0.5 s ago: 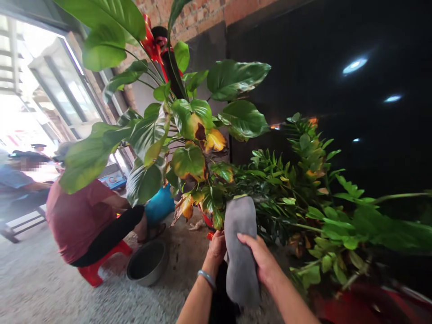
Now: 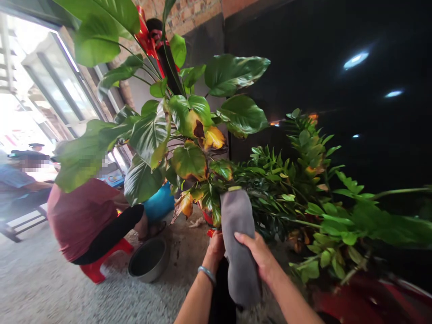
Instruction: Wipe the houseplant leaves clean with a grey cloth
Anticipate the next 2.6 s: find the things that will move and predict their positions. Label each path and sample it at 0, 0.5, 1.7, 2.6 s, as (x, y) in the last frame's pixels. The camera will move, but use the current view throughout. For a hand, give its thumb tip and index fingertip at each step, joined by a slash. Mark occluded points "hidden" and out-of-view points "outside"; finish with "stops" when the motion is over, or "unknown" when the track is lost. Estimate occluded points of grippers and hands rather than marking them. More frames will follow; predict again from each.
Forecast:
grey cloth: (240, 247) (243, 242) (266, 281) (282, 221)
right hand: (233, 232)/(234, 234) (237, 234)/(238, 234) (265, 254)/(263, 256) (272, 223)/(273, 223)

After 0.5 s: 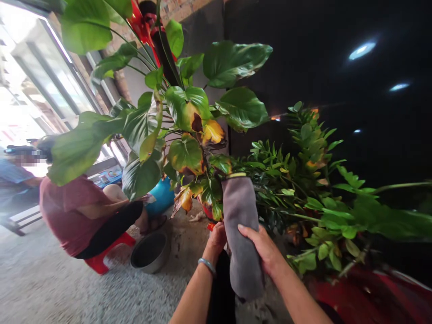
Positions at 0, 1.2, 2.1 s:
grey cloth: (242, 237) (265, 275) (282, 216)
right hand: (237, 229)/(238, 229) (264, 248)/(262, 250) (272, 218)/(273, 218)

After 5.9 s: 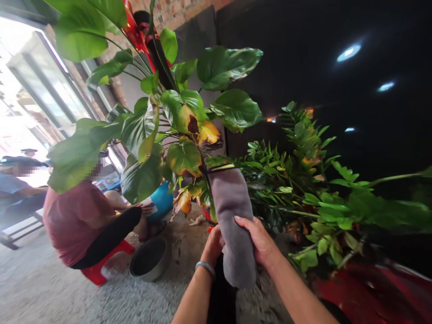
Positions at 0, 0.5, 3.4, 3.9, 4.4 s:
grey cloth: (234, 227) (253, 222) (248, 278) (244, 252) (243, 238)
right hand: (235, 222)/(236, 222) (256, 214)/(256, 217) (240, 254)/(243, 257) (238, 237)/(240, 238) (240, 228)/(240, 230)

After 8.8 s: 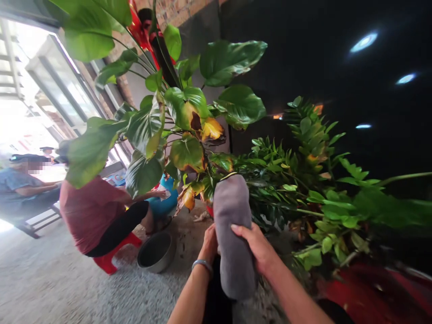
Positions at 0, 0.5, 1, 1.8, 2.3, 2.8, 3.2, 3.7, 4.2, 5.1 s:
grey cloth: (234, 236) (231, 245) (263, 246) (251, 262) (240, 254) (239, 240) (252, 281) (250, 287) (233, 267) (237, 254)
right hand: (233, 228)/(236, 228) (228, 232)/(231, 228) (263, 220)/(265, 223) (248, 235)/(248, 242) (233, 233)/(234, 238) (232, 229)/(234, 233) (245, 274)/(247, 267) (250, 280)/(246, 264) (275, 222)/(277, 215) (267, 234)/(271, 239)

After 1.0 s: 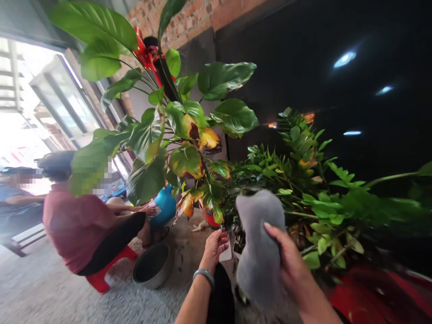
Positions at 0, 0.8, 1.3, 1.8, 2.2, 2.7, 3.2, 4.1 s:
grey cloth: (261, 248) (251, 266) (239, 258) (237, 244) (252, 286) (250, 292) (233, 273) (236, 258)
right hand: (259, 222)/(261, 226) (246, 239)/(246, 246) (232, 238)/(232, 242) (231, 234)/(233, 237) (245, 279)/(246, 272) (250, 284)/(245, 269) (272, 226)/(274, 219) (265, 238)/(269, 242)

